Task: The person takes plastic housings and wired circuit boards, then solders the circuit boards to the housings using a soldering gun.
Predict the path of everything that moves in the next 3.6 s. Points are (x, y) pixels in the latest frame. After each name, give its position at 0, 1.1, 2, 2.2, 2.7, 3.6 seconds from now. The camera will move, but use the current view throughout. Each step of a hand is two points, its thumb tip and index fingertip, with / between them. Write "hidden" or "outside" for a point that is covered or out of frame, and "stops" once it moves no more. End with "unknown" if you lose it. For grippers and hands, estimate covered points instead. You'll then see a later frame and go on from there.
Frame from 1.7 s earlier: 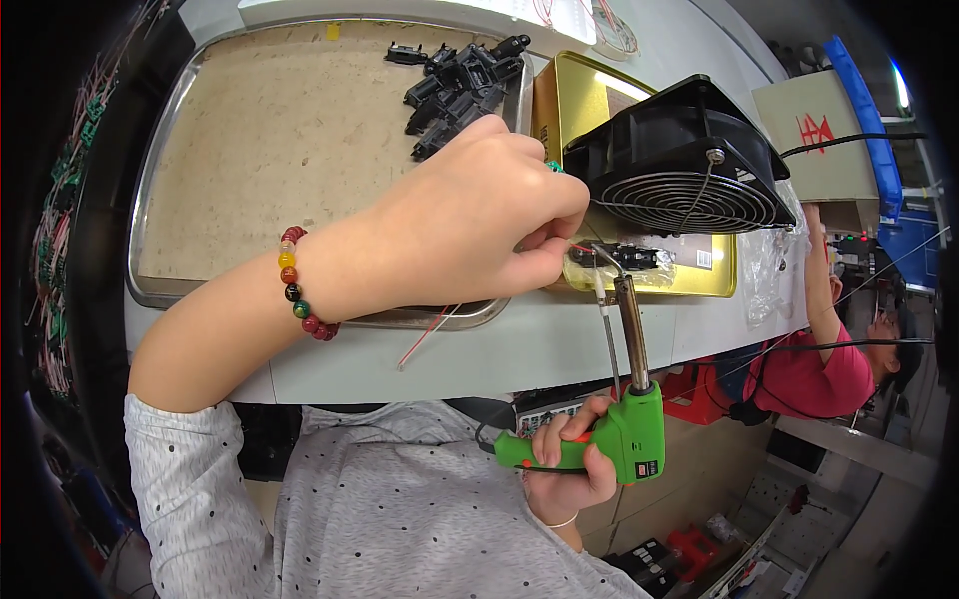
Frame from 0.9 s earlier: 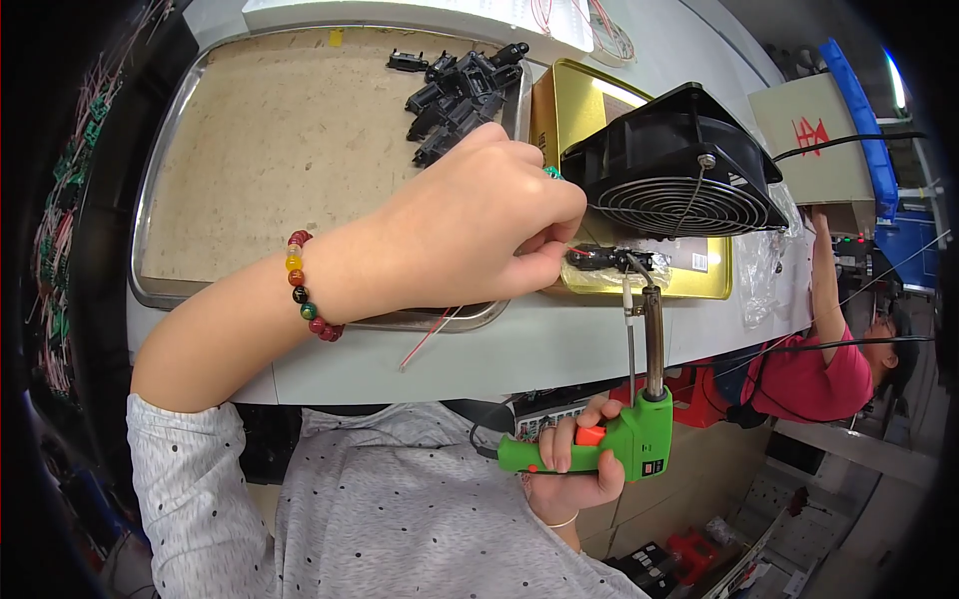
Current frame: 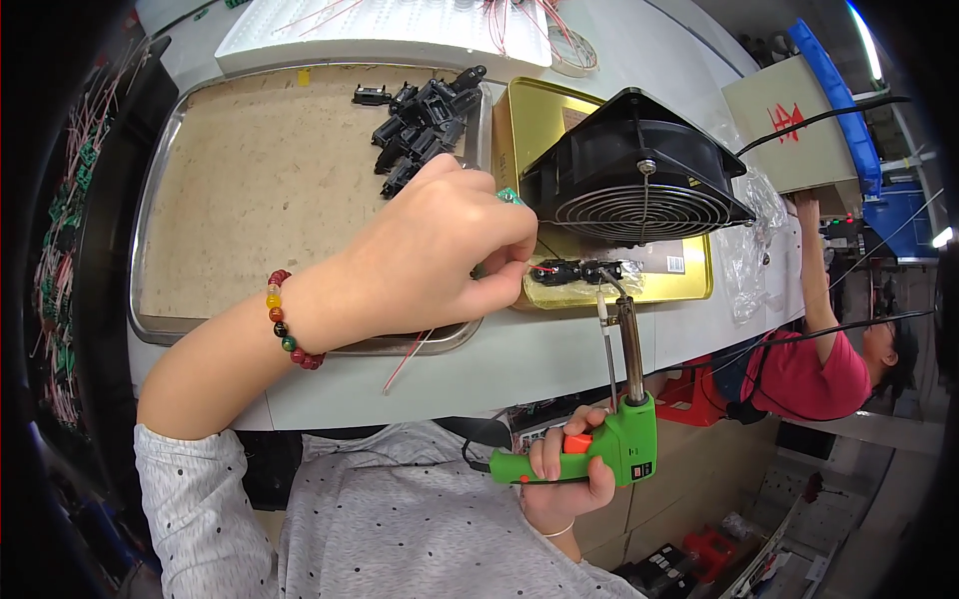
green soldering gun: (625, 437) (638, 419) (677, 373) (678, 346) (663, 346) (616, 340)
thin solder wire: hidden (812, 297) (846, 400) (744, 394) (704, 489) (704, 489)
left hand: (504, 265)/(502, 264) (532, 503)/(551, 442) (553, 475)/(563, 407) (555, 461)/(563, 390) (545, 465)/(554, 397) (530, 452)/(534, 394)
right hand: (603, 465)/(593, 413) (627, 501)/(591, 398) (829, 360)/(808, 380) (734, 377)/(717, 391) (807, 322)/(840, 322) (653, 418)/(672, 398)

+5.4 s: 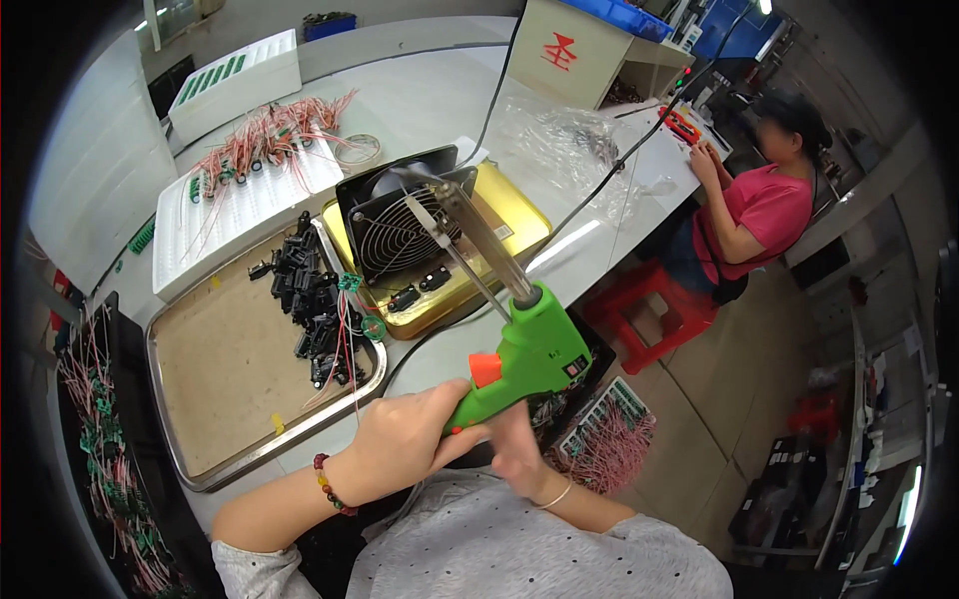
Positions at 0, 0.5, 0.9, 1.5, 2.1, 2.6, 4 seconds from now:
green soldering gun: (536, 344) (675, 333) (644, 336) (646, 343) (644, 343) (642, 348) (621, 347)
left hand: (481, 436)/(463, 390) (425, 544)/(448, 538) (369, 565)/(376, 586) (340, 516)/(333, 524) (390, 540)/(410, 540) (214, 530)/(245, 513) outside
right hand: (504, 442)/(504, 365) (631, 361)/(628, 318) (622, 366)/(615, 315) (621, 377)/(611, 318) (629, 377)/(611, 323) (627, 380)/(615, 318) (603, 384)/(587, 337)

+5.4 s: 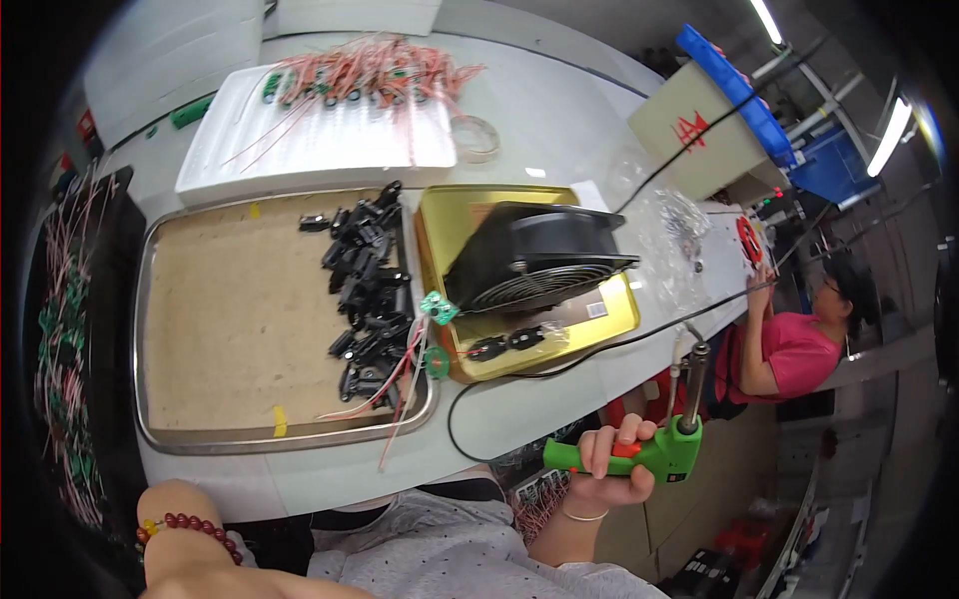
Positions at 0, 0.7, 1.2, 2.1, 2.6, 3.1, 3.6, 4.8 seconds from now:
green soldering gun: (671, 449) (649, 445) (636, 432) (668, 424) (672, 425) (672, 443) (667, 449) (675, 448)
green circuit board with wires: (437, 308) (423, 317) (207, 283) hidden hidden hidden hidden hidden
right hand: (643, 474)/(645, 429) (628, 468)/(625, 427) (614, 461)/(602, 423) (650, 461)/(653, 406) (657, 471)/(666, 418) (649, 462)/(656, 415) (642, 466)/(640, 430) (655, 473)/(660, 428)

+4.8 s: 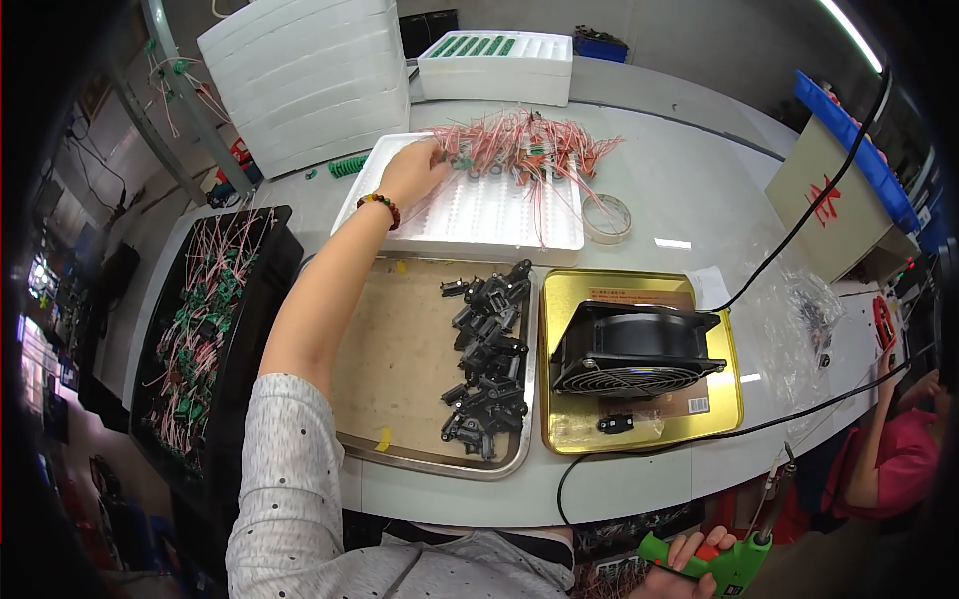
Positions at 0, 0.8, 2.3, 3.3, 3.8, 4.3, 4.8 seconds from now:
green soldering gun: (739, 563) (736, 561) outside outside (703, 559) (672, 539) (666, 543)
green circuit board with wires: (442, 154) (359, 49) (587, 445) (571, 428) (564, 414) (568, 414) (572, 413)
left hand: (445, 168)/(434, 160) (362, 54)/(361, 51) (590, 467)/(594, 461) (577, 447)/(575, 442) (589, 422)/(578, 421) stops
right hand: (710, 583)/(733, 539) (704, 580)/(723, 536) outside/(764, 576) outside (675, 578)/(683, 533) (643, 554)/(650, 513) (641, 558)/(639, 525)

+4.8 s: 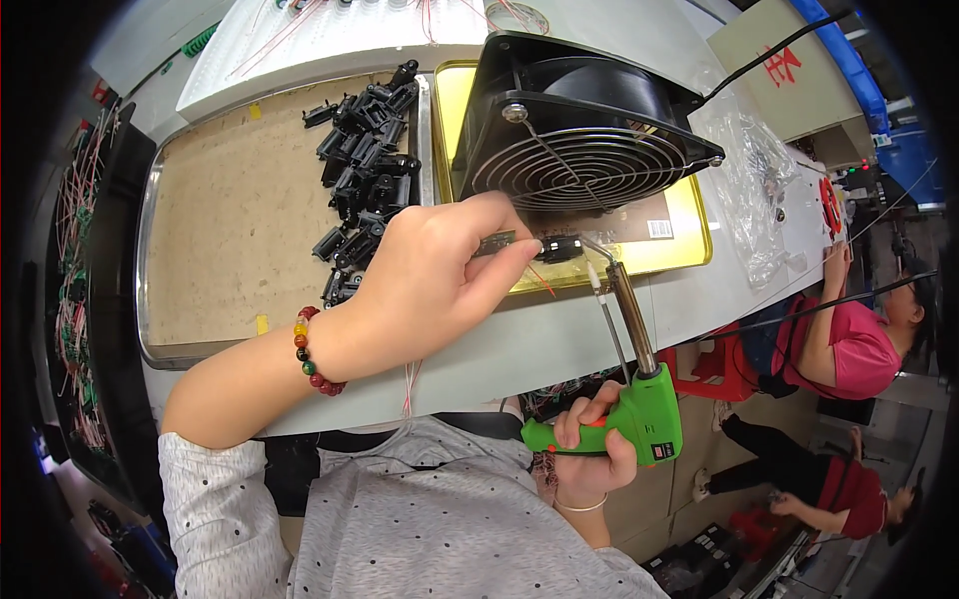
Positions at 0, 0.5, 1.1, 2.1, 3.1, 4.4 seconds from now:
left hand: (524, 248)/(509, 249) (526, 249)/(511, 250) (528, 249)/(511, 248) (531, 249)/(511, 248) (531, 246)/(511, 244) (495, 270)/(516, 249)

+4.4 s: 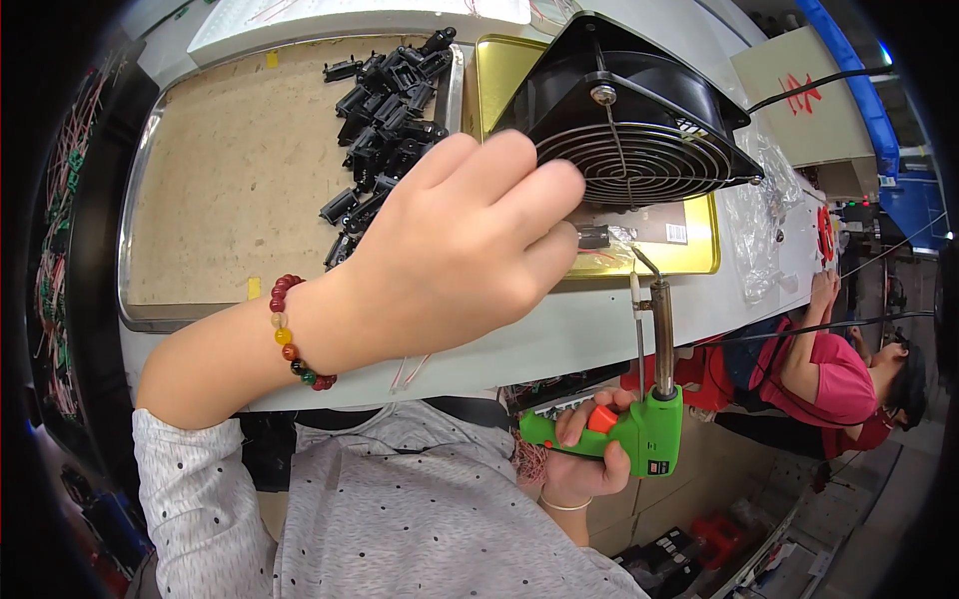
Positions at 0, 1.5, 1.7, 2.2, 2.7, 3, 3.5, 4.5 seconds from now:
green soldering gun: (650, 431) (637, 424) (634, 423) (634, 423) (639, 425) (632, 429) (627, 437) (631, 444)
left hand: (522, 252)/(548, 234) (533, 248)/(542, 243) (532, 245)/(541, 239) (528, 246)/(532, 244) (529, 248)/(533, 243) (525, 250)/(523, 251) (529, 250)/(523, 253) (534, 249)/(544, 239)
right hand: (617, 449)/(619, 389) (602, 433)/(607, 377) (598, 433)/(603, 378) (600, 435)/(603, 380) (602, 439)/(607, 381) (590, 439)/(603, 383) (577, 439)/(592, 388) (587, 448)/(599, 395)

